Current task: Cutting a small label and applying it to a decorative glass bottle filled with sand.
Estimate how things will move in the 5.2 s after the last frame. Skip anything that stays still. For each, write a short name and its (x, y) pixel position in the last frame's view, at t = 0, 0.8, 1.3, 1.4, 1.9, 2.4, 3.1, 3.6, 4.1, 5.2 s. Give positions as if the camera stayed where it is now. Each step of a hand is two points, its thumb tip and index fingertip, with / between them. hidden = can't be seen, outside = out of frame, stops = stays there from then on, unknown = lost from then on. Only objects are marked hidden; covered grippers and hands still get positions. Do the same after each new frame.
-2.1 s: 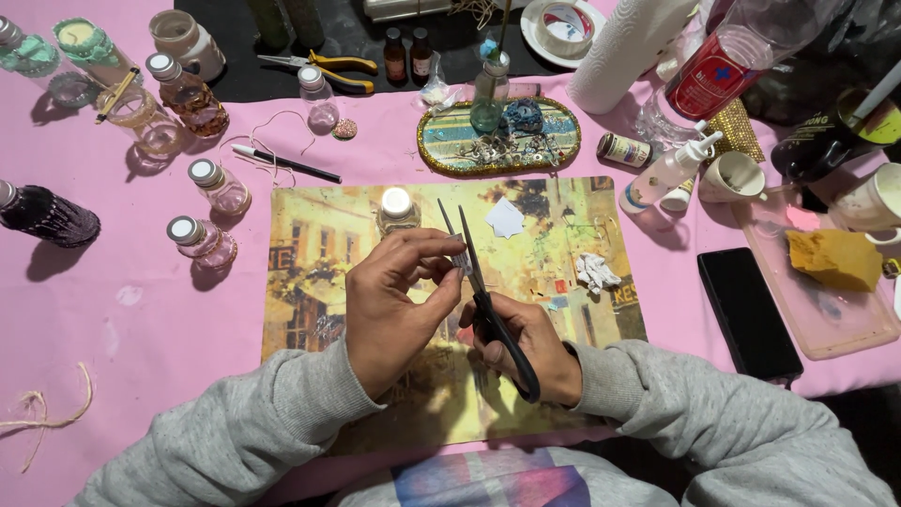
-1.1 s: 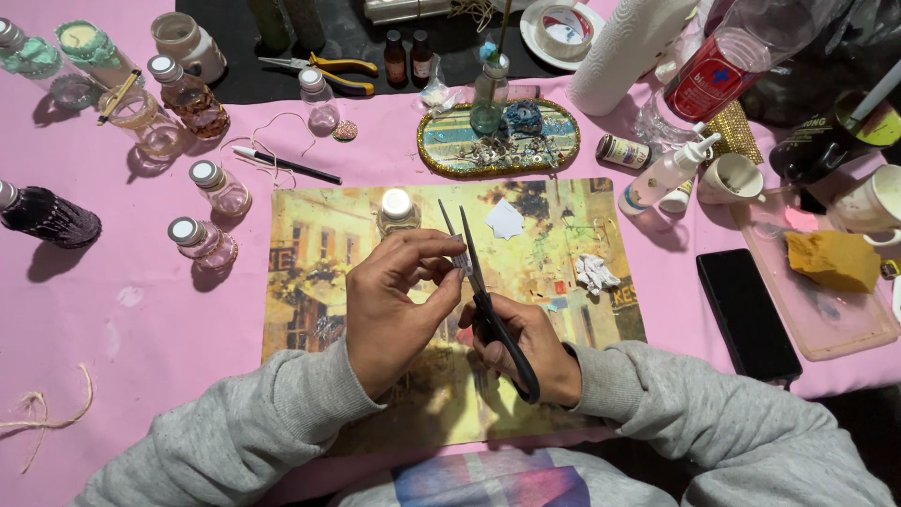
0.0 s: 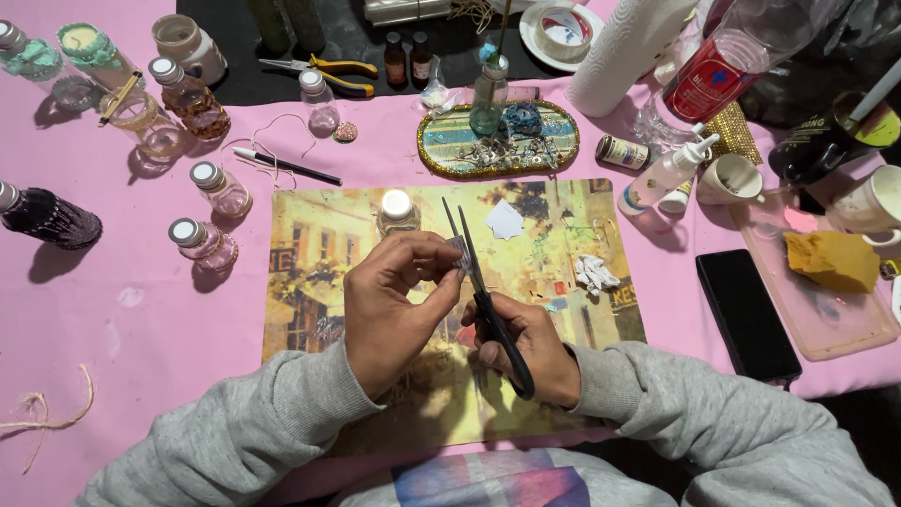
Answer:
black-handled scissors: (484, 300) (484, 300) (484, 300) (484, 299) (484, 299) (484, 299) (485, 300) (504, 289) (494, 297) (489, 300)
left hand: (458, 273)/(456, 254) (457, 273)/(455, 252) (457, 273)/(455, 252) (457, 273)/(455, 252) (457, 273)/(455, 251) (457, 276)/(455, 251) (458, 275)/(455, 254) (451, 265)/(442, 254) (440, 257)/(444, 247) (455, 274)/(452, 266)
right hand: (479, 343)/(467, 314) (480, 350)/(470, 321) (475, 348)/(473, 322) (475, 348)/(473, 322) (476, 348)/(472, 322) (475, 347)/(473, 319) (470, 346)/(479, 327) (508, 328)/(482, 312) (497, 344)/(477, 325) (489, 350)/(472, 321)

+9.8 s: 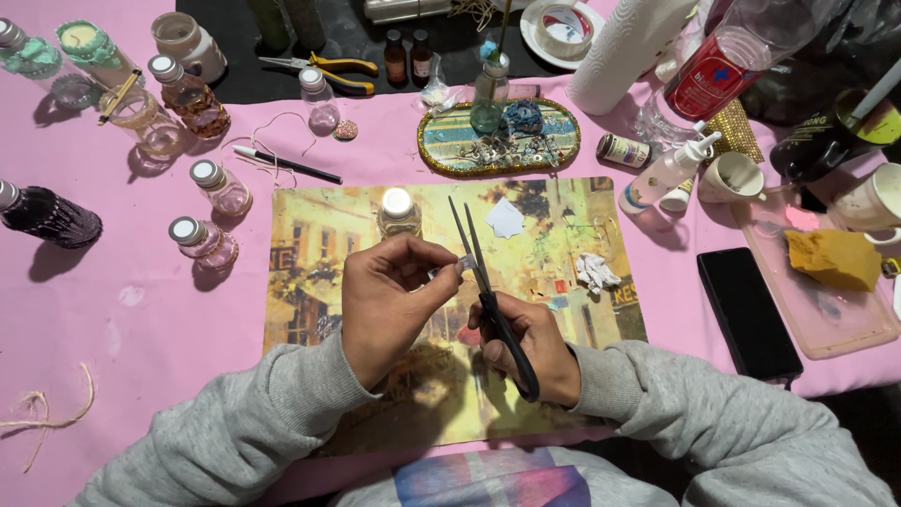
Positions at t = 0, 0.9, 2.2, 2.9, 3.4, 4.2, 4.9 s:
black-handled scissors: (489, 299) (488, 298) (487, 298) (487, 298) (487, 298) (486, 298) (498, 279)
right hand: (490, 347)/(474, 324) (491, 347)/(474, 323) (488, 345)/(474, 325) (488, 347)/(474, 323) (487, 344)/(474, 325) (477, 342)/(476, 325) (475, 303)/(483, 300)

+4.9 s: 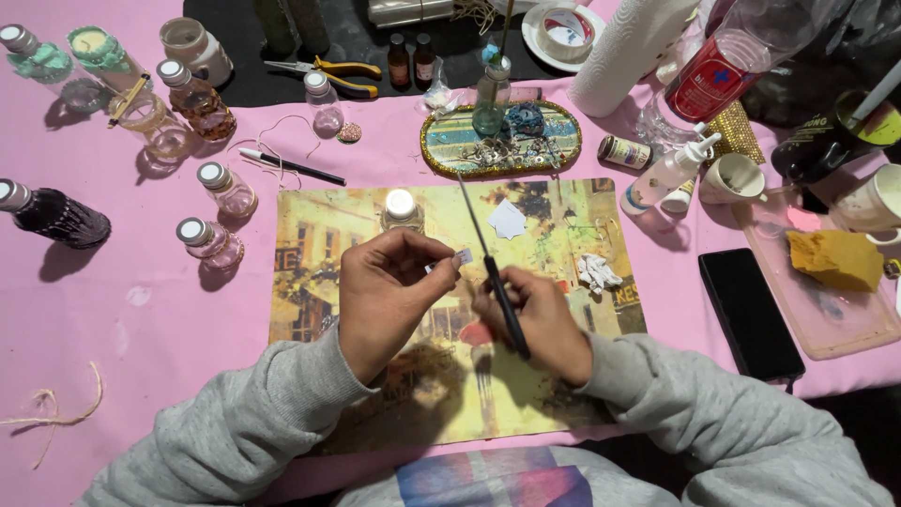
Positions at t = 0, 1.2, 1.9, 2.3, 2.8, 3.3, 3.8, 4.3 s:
black-handled scissors: (497, 279) (519, 338) stops
small printed label: (462, 258) (468, 272) (470, 286) (471, 290) (471, 296) (471, 296) (473, 303) (472, 307)
left hand: (452, 264)/(449, 258) (450, 274)/(457, 255) (457, 287)/(465, 277) (456, 291)/(464, 280) (459, 294)/(467, 288) (458, 293)/(465, 290) (459, 301)/(467, 296) (459, 304)/(467, 301)
right hand: (474, 303)/(482, 301) (484, 268)/(469, 270) (485, 280)/(472, 286) (486, 283)/(470, 287) (484, 289)/(474, 293) (483, 290)/(475, 294) (487, 300)/(478, 303) (485, 300)/(478, 306)

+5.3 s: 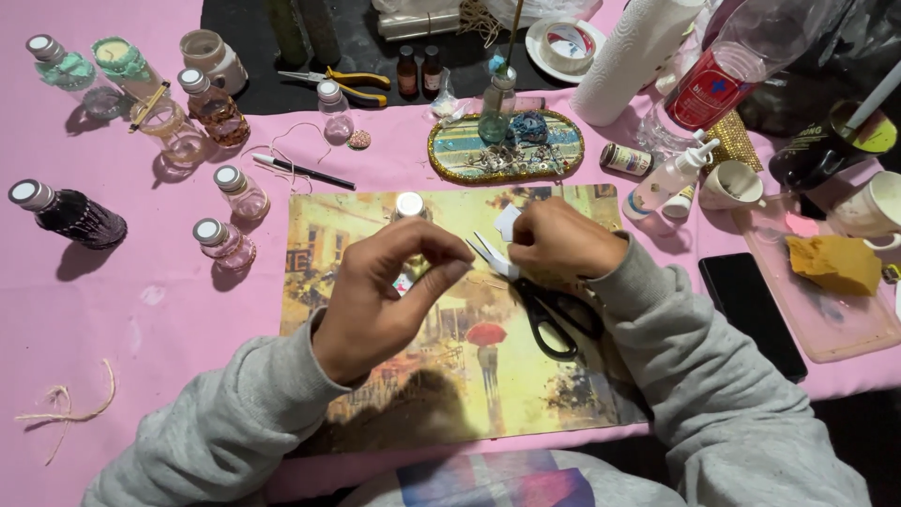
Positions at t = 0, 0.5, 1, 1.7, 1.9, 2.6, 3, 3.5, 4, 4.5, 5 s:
small printed label: (469, 263) (466, 265) (499, 202) (500, 160) (493, 170) (505, 171) (517, 288) (495, 276) (489, 277) (488, 277) (488, 309)
sand-decorated glass bottle with silver cap: (410, 211) (410, 211) (419, 231) (447, 225) (456, 220) (468, 226) (473, 237) stops
left hand: (461, 271)/(464, 258) (443, 271)/(457, 209) (455, 256)/(403, 180) (455, 254)/(437, 183) (463, 258)/(434, 176) (445, 249)/(478, 215) (452, 270)/(486, 218) (458, 277)/(485, 224) (456, 283)/(485, 225) (460, 281)/(483, 227) (456, 270)/(483, 221)
right hand: (516, 249)/(526, 249) (487, 272)/(487, 251) (526, 221)/(523, 209) (498, 229)/(516, 170) (479, 272)/(510, 180) (522, 250)/(525, 183) (546, 279)/(544, 280) (521, 275)/(529, 274) (519, 275)/(525, 273) (503, 279)/(524, 270) (500, 315)/(518, 307)

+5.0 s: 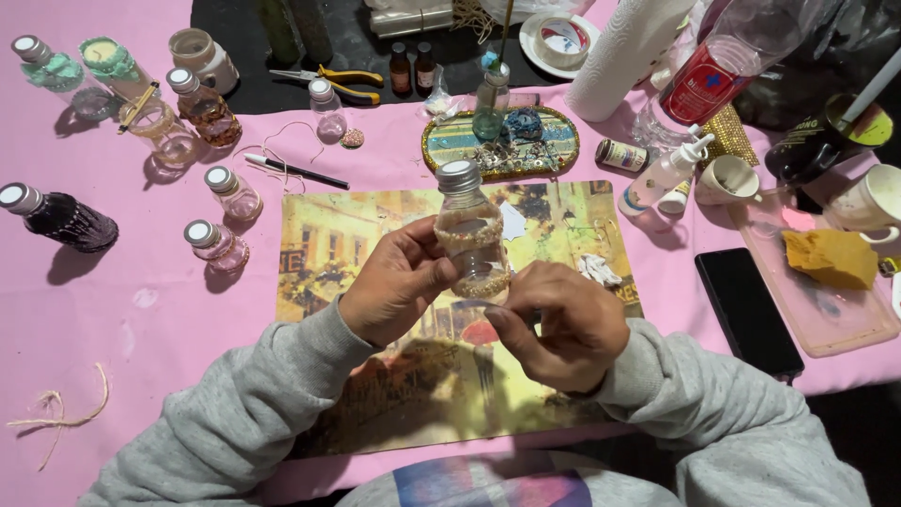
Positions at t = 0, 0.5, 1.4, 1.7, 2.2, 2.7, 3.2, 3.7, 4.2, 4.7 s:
small printed label: (481, 308) (477, 270) (545, 176) (542, 206) (510, 206) (459, 246) (445, 246) stops
sand-decorated glass bottle with silver cap: (470, 235) (470, 235) (477, 234) (485, 249) (463, 249) (434, 219) (441, 222) stops
left hand: (450, 269)/(476, 220) (446, 271)/(474, 222) (449, 257)/(479, 225) (460, 355)/(455, 181) (450, 310)/(448, 181) (437, 273)/(418, 161) (441, 278)/(426, 166) stops
right hand: (493, 315)/(512, 307) (500, 273)/(513, 273) (463, 300)/(552, 183) (477, 309)/(541, 199) (470, 316)/(502, 199) (481, 247)/(478, 248) (468, 249)/(466, 249) (466, 249)/(466, 250) (454, 248)/(470, 252) (455, 249)/(469, 254)

